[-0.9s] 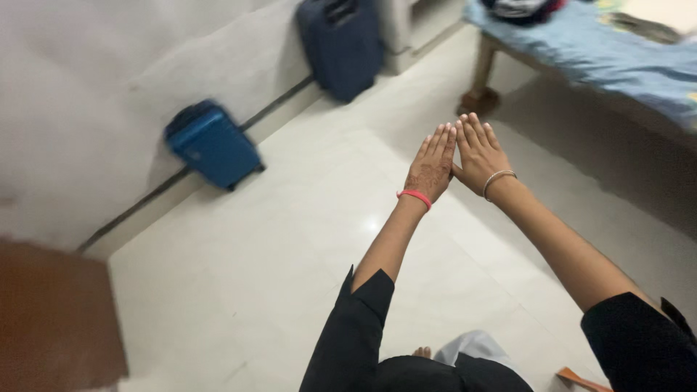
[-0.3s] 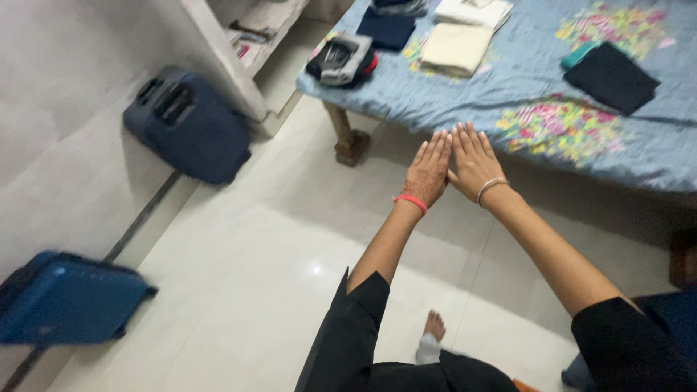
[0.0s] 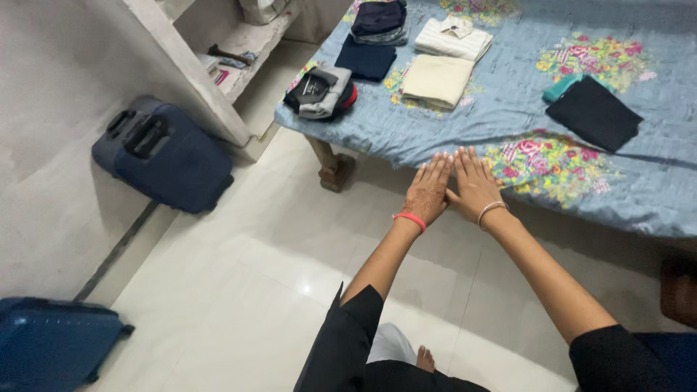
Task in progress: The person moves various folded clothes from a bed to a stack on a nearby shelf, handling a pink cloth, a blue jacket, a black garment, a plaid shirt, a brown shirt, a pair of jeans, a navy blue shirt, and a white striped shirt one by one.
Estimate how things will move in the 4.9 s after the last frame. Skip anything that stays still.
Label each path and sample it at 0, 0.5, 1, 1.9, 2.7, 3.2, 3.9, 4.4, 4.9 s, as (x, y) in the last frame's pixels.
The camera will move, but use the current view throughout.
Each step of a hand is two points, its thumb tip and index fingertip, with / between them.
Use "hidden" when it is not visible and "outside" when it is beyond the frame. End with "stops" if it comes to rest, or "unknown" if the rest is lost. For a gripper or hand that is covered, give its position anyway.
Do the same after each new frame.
folded gray polo shirt with dark collar: (321, 91) (321, 91) (321, 91) (320, 94) (247, 148) (210, 358) outside hidden hidden
left hand: (444, 199)/(449, 159) (427, 138)/(418, 113) (362, 117)/(355, 113) (314, 114)/(312, 119) (252, 185)/(233, 188) outside outside unknown
right hand: (443, 190)/(457, 153) (450, 119)/(463, 101) (400, 99)/(399, 99) (340, 94)/(345, 102) (265, 138)/(253, 142) (209, 316)/(196, 320) outside unknown

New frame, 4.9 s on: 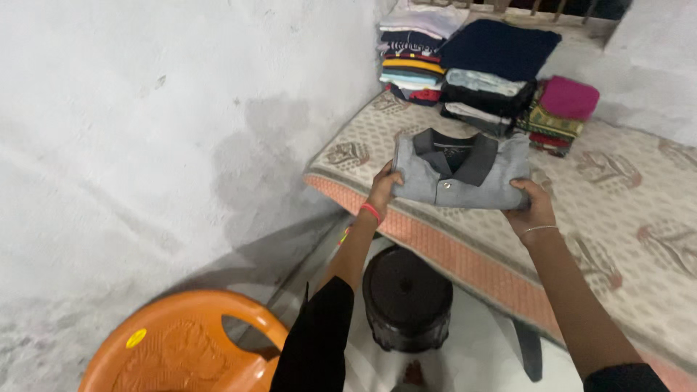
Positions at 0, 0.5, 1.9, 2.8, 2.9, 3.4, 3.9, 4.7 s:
folded gray polo shirt with dark collar: (461, 171) (449, 66) outside hidden hidden hidden hidden hidden
left hand: (401, 180)/(401, 160) (397, 90)/(398, 79) (377, 124)/(369, 103) outside outside outside outside unknown
right hand: (517, 181)/(513, 172) (489, 76)/(487, 73) (377, 128)/(374, 108) outside outside outside outside unknown

